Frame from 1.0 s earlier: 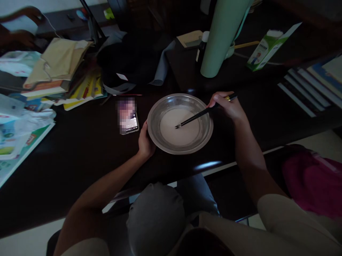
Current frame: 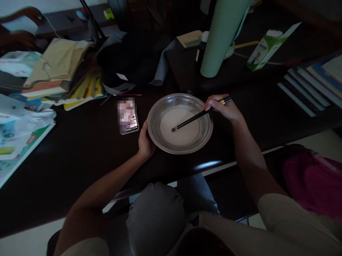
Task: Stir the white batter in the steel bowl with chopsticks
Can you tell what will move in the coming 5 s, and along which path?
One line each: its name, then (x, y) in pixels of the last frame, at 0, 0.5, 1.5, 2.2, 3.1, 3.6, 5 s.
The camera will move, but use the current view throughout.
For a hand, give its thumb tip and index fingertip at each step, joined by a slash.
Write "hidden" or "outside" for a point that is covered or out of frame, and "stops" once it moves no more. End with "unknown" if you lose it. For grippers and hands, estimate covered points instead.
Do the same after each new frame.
right hand: (208, 101)/(206, 110) (212, 95)/(209, 106) (209, 101)/(207, 110) (211, 98)/(209, 109) (208, 101)/(206, 109) (212, 96)/(209, 105) (213, 97)/(211, 108)

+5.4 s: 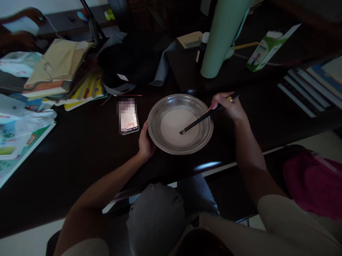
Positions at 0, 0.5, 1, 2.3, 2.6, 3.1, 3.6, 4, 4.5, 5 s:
right hand: (214, 96)/(211, 108) (210, 102)/(207, 111) (211, 99)/(208, 108) (213, 96)/(210, 106) (211, 98)/(208, 107) (215, 94)/(213, 106) (211, 99)/(209, 110) (211, 100)/(208, 110) (211, 99)/(208, 108) (215, 95)/(212, 108)

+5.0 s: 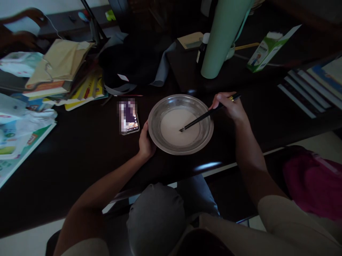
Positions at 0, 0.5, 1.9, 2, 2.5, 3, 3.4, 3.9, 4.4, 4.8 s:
black chopsticks with gold bands: (209, 112) (205, 116) (212, 112) (208, 116) (205, 112) (211, 112) (211, 112) (206, 115) (202, 113) (203, 112)
right hand: (215, 95)/(212, 108) (211, 101)/(209, 111) (217, 94)/(214, 108) (213, 99)/(211, 111) (212, 99)/(209, 109) (217, 95)/(213, 107) (216, 95)/(214, 107) (212, 98)/(210, 110) stops

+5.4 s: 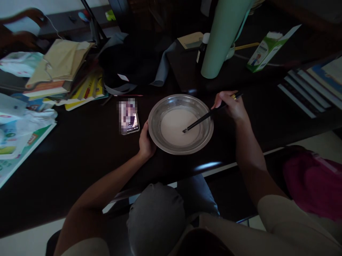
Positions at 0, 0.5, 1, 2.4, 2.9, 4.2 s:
black chopsticks with gold bands: (212, 112) (205, 114) (208, 109) (204, 115) (208, 110) (206, 115)
right hand: (218, 93)/(215, 107) (212, 99)/(209, 110) (216, 95)/(213, 105) (211, 100)/(209, 110) (214, 95)/(212, 107) (213, 99)/(210, 109)

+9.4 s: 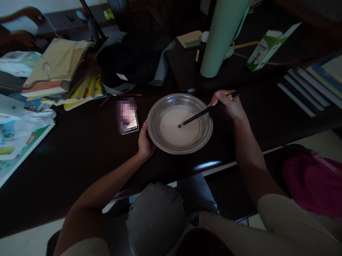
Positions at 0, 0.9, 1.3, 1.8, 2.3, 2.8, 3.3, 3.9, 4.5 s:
black chopsticks with gold bands: (208, 110) (207, 114) (204, 114) (204, 109) (207, 112) (203, 114) (207, 110) (203, 114) (210, 112)
right hand: (214, 93)/(212, 105) (211, 97)/(209, 108) (210, 99)/(208, 109) (211, 96)/(208, 106) (212, 96)/(209, 107) (209, 99)/(207, 109) (212, 94)/(210, 106) (209, 99)/(207, 109) (214, 94)/(212, 107)

